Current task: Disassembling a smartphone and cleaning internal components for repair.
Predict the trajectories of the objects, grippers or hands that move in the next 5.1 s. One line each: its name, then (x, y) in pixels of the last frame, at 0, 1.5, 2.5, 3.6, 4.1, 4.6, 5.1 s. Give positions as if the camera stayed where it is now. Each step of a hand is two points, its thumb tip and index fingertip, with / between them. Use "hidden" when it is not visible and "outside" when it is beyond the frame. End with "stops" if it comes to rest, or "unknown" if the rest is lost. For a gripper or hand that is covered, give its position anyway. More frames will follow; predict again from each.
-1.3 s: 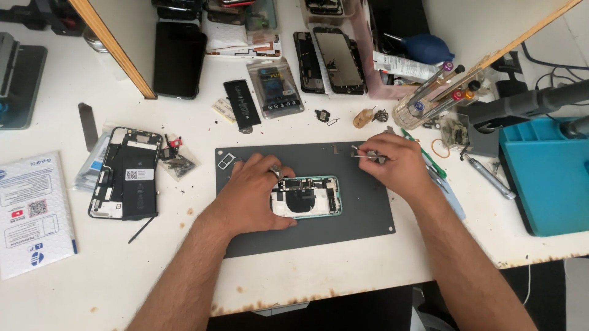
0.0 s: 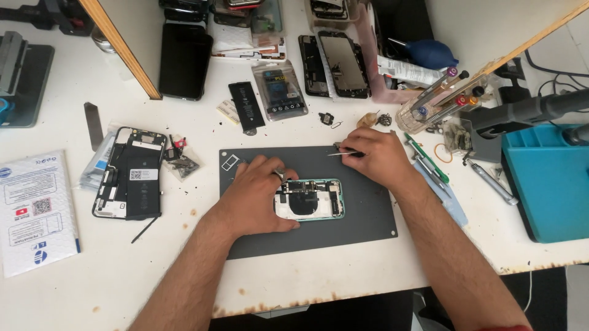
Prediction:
thin metal pry tool: (348, 154) (345, 181) (337, 181) (342, 174) (323, 184) (319, 186) (315, 185)
left hand: (294, 227)/(293, 182) (314, 228)/(308, 187) (333, 229)/(310, 215) (309, 207)/(287, 195) (292, 191)/(293, 190) (292, 193)/(293, 187) (290, 192)/(293, 185)
right hand: (341, 152)/(342, 147) (350, 186)/(346, 177) (344, 183)/(337, 174) (348, 180)/(344, 171) (335, 190)/(327, 181) (330, 191)/(322, 183) (327, 192)/(318, 183)

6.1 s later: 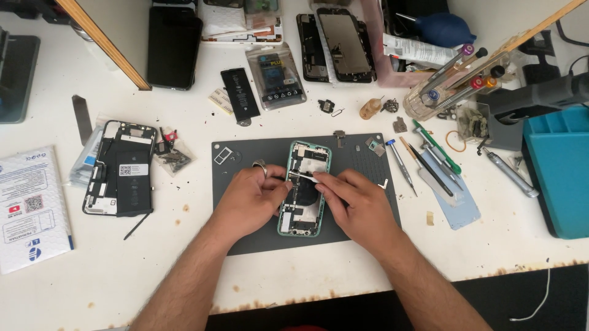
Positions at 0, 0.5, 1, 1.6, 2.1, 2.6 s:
opened mint-edged phone chassis: (305, 189) (305, 190) (293, 205) (295, 199) (291, 198) (290, 194)
thin metal pry tool: (308, 177) (311, 179) (348, 167) (347, 186) (379, 142) (430, 186)
left hand: (286, 187)/(289, 178) (287, 187)/(290, 179) (282, 183)/(300, 180) (298, 230)/(297, 175) (291, 230)/(284, 191) (299, 219)/(284, 185)
right hand: (320, 184)/(311, 174) (320, 186)/(312, 175) (337, 180)/(335, 172) (338, 180)/(330, 183) (388, 157)/(375, 149) (430, 195)/(433, 187)

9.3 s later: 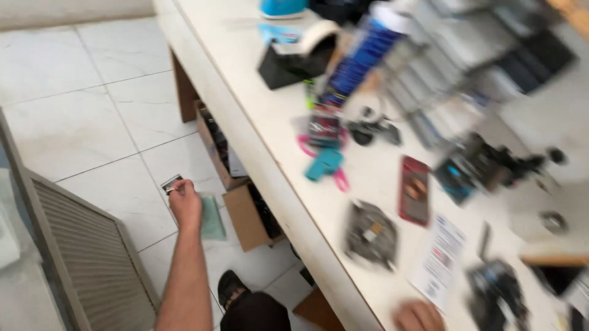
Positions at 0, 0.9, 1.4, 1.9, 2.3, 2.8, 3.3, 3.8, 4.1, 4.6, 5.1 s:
mint green iPhone back housing: (212, 218) outside outside outside outside outside outside outside outside outside outside
clear bubble wrap sleeve: (212, 220) outside outside outside outside outside outside outside outside (425, 264) (408, 168)
left hand: (193, 182)/(194, 181) outside outside outside outside outside outside outside outside (373, 245)/(337, 200) (370, 166)/(364, 120)
right hand: (375, 316)/(388, 317) outside outside outside outside outside outside outside outside outside outside

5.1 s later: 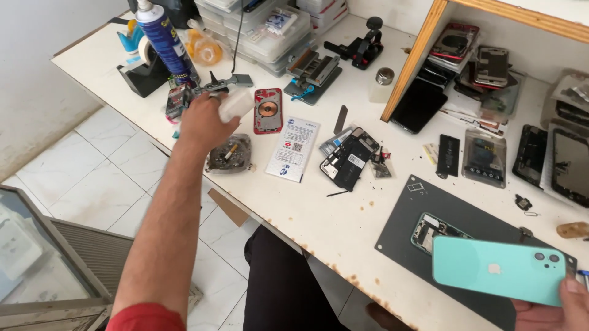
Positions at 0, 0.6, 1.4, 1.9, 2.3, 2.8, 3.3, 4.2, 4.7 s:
mint green iPhone back housing: (497, 269) (494, 272) (461, 270) (456, 265) (418, 233) (406, 210) (421, 214) (357, 218) (349, 220)
left hand: (237, 118)/(224, 96) (262, 110)/(245, 81) (464, 241)/(469, 253) (455, 258)/(454, 294) (409, 220)/(434, 239) (394, 198)/(428, 207) (402, 198)/(452, 220) (344, 198)/(382, 216) (333, 213)/(370, 225)
right hand: (567, 277)/(563, 269) (559, 289)/(559, 281) (532, 269)/(514, 255) (522, 269)/(515, 245) (507, 273)/(510, 254) (522, 286)/(529, 267) (497, 285)/(504, 266) (438, 236)/(469, 197) outside

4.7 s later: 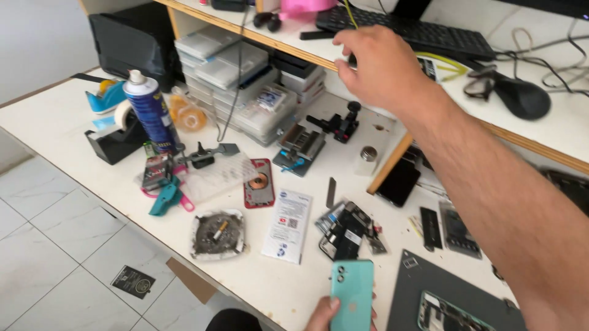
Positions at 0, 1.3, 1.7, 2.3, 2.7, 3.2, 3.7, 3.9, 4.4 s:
mint green iPhone back housing: (352, 299) (340, 311) (350, 292) (364, 267) (448, 316) outside outside outside outside
small black stick-shaped object: (352, 61) hidden outside hidden hidden hidden hidden hidden hidden
left hand: (335, 293)/(373, 302) (320, 301)/(358, 305) unknown
right hand: (339, 64)/(335, 44) (371, 182)/(352, 159) outside outside outside outside outside outside outside

